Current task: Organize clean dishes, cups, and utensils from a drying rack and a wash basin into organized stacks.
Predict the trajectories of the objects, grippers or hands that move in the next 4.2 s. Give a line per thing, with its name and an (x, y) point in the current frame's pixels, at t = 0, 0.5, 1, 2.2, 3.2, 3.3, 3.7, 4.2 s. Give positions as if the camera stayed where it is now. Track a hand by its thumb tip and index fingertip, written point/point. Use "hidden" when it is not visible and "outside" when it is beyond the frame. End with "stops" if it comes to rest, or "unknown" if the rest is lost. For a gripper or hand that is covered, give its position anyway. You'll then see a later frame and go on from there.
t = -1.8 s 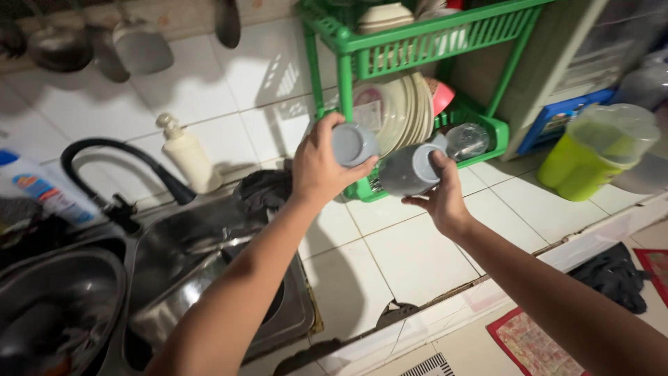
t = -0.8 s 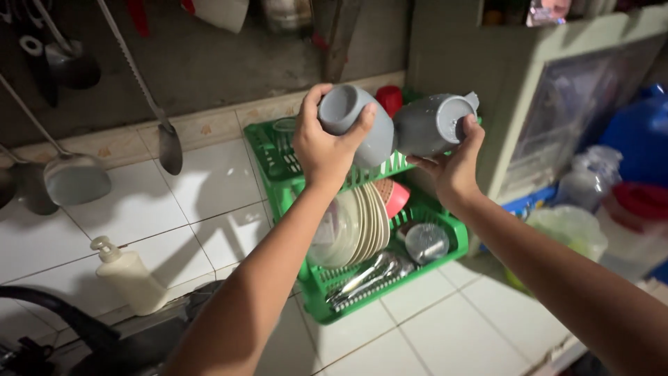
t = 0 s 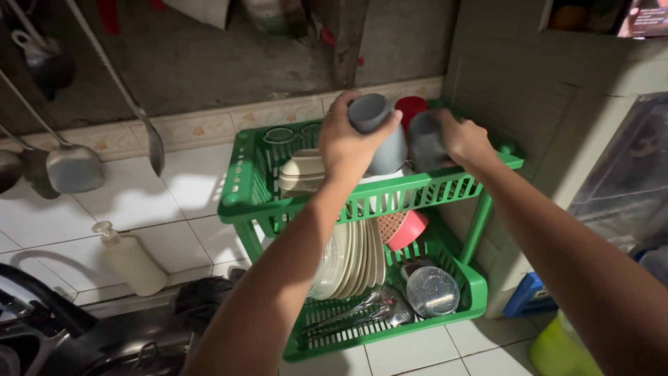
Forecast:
gray mug: (378, 134) (404, 136) (402, 129) (409, 127) (417, 132) (418, 134) (425, 150) (417, 162)
gray mug: (428, 141) (438, 148) (439, 157) (439, 157) (445, 135) (447, 134) (435, 122) (427, 131)
left hand: (397, 115)/(359, 96) (424, 116)/(388, 96) (407, 103)/(395, 91) (394, 169)/(374, 120) (403, 147)/(388, 153) (403, 155)/(392, 157) (413, 168)/(396, 172) (415, 162)/(385, 172)
right hand: (445, 120)/(437, 113) (452, 121)/(457, 119) (397, 154)/(411, 96) (415, 140)/(422, 98) (443, 139)/(447, 108) (448, 138)/(443, 106) (442, 132)/(427, 120) (432, 129)/(429, 122)

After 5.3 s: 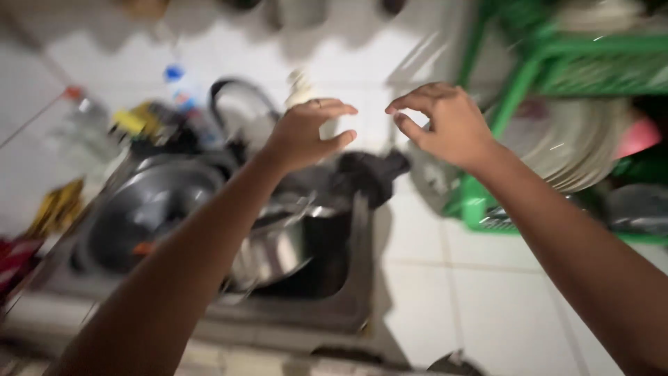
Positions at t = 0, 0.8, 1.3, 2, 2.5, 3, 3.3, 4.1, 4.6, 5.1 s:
orange-handled knife: (146, 249) (146, 249) (146, 249) (172, 249) (162, 236) (212, 201) (307, 206) (540, 211) (530, 205) (531, 206)
left hand: (352, 137)/(355, 116) (177, 237)/(174, 218) (145, 240)/(150, 229) (162, 262)/(169, 247) (156, 254)/(160, 239) (210, 219)/(216, 203) (293, 218)/(301, 206) (449, 214)/(467, 193) (447, 200)/(463, 181) (400, 185)/(409, 169)
right hand: (400, 120)/(393, 113) (240, 229)/(234, 217) (186, 239)/(189, 233) (200, 256)/(204, 250) (195, 246)/(197, 236) (239, 219)/(230, 196) (334, 217)/(332, 203) (572, 223)/(564, 217) (538, 217)/(529, 206) (435, 196)/(430, 189)

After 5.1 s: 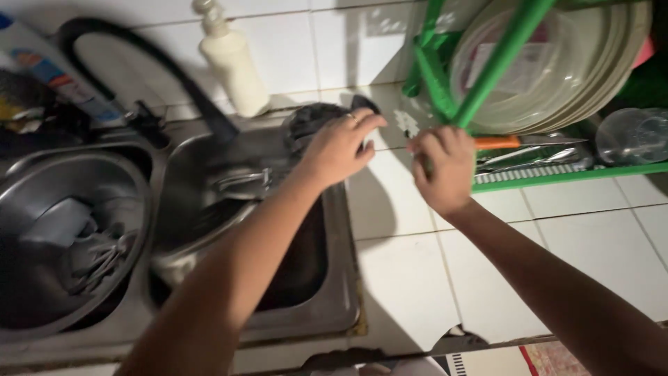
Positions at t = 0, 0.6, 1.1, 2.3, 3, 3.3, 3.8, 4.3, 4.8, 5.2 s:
gray mug: (60, 222) (60, 222) (58, 220) (44, 192) (230, 184) (388, 180) (664, 89) outside outside outside
left hand: (373, 147)/(382, 123) (80, 203)/(79, 181) (37, 231)/(25, 205) (58, 230)/outside (233, 228)/(166, 192) (391, 227)/(348, 181) (610, 147)/(651, 34) outside outside outside
right hand: (420, 156)/(413, 149) (162, 200)/(141, 183) (81, 243)/(67, 224) (118, 237)/(101, 216) (239, 249)/(255, 186) (379, 242)/(441, 174) (611, 143)/outside outside outside outside

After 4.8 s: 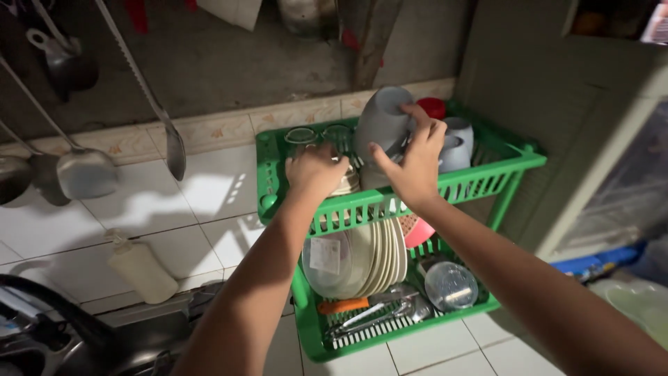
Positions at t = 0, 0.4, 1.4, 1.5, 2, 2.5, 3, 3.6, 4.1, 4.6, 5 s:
gray mug: (384, 125) (378, 119) (366, 141) (367, 142) (372, 151) stops
lime green utensil holder: (631, 313) (631, 313) (631, 313) (631, 313) (631, 313) (631, 313) (631, 313) (573, 357) outside outside outside
clear flower-shaped plastic lid: (639, 303) (639, 303) (639, 303) (639, 303) (639, 303) (639, 303) (639, 303) (601, 322) (471, 340) (442, 292) (439, 292)
left hand: (344, 159)/(332, 154) (343, 146)/(325, 152) (350, 140)/(339, 137) (351, 141)/(339, 140) (389, 187)/(384, 181) (454, 324)/(463, 308) (560, 338)/(594, 300) (539, 346)/(550, 283) (414, 357)/(402, 297) outside/(385, 324) outside/(378, 322)
right hand: (374, 148)/(410, 106) (375, 132)/(398, 90) (376, 136)/(384, 106) (380, 145)/(381, 124) (393, 207)/(400, 175) (486, 348)/(494, 303) outside/(629, 310) outside/(583, 318) outside/(471, 305) (441, 266)/(449, 244) (448, 269)/(477, 240)

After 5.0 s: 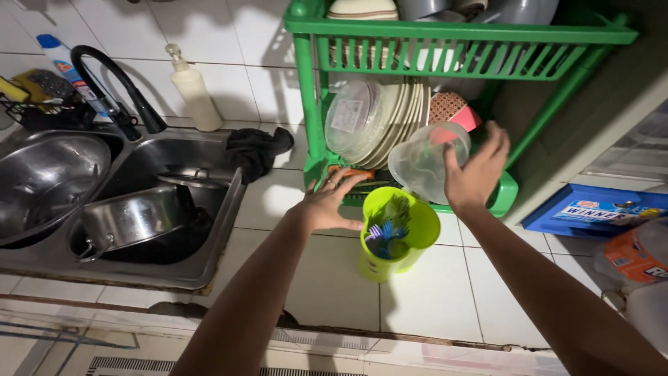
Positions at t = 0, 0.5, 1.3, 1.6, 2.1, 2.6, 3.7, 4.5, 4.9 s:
bunch of metal forks: hidden hidden hidden hidden (62, 208) (62, 208) (56, 199) (33, 163) (31, 167)
left hand: (359, 235)/(365, 178) (243, 231)/(246, 181) (13, 227)/outside outside (20, 212)/(22, 187) (62, 227)/(70, 217) (45, 202)/(48, 196) (45, 171)/(54, 169) (30, 187)/(37, 174)
right hand: (449, 144)/(492, 122) (287, 194)/(282, 166) (75, 209)/(65, 192) (58, 202)/(49, 193) (86, 197)/(79, 189) (127, 200)/(128, 193) (112, 198)/(116, 196) (60, 142)/(62, 142) (46, 161)/(55, 159)

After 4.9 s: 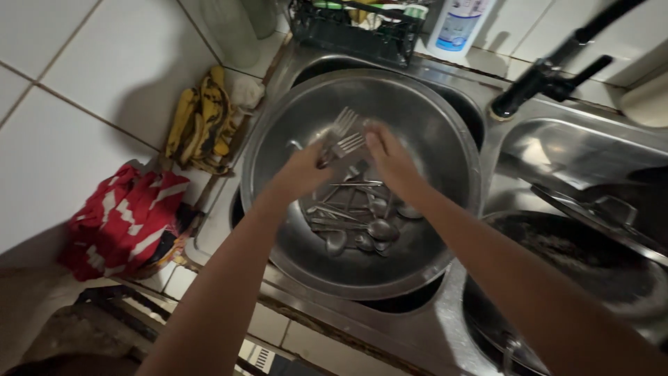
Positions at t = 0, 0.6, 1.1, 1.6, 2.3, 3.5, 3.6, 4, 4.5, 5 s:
bunch of metal forks: (338, 138) (305, 151) (355, 153) (415, 121) outside outside outside outside outside outside
left hand: (334, 173)/(331, 145) (304, 176)/(293, 174) (356, 166)/(360, 163) (415, 139)/(415, 151) outside unknown
right hand: (370, 136)/(366, 127) (370, 187)/(365, 178) (372, 158)/(370, 140) (432, 205)/(422, 179) outside outside outside outside unknown

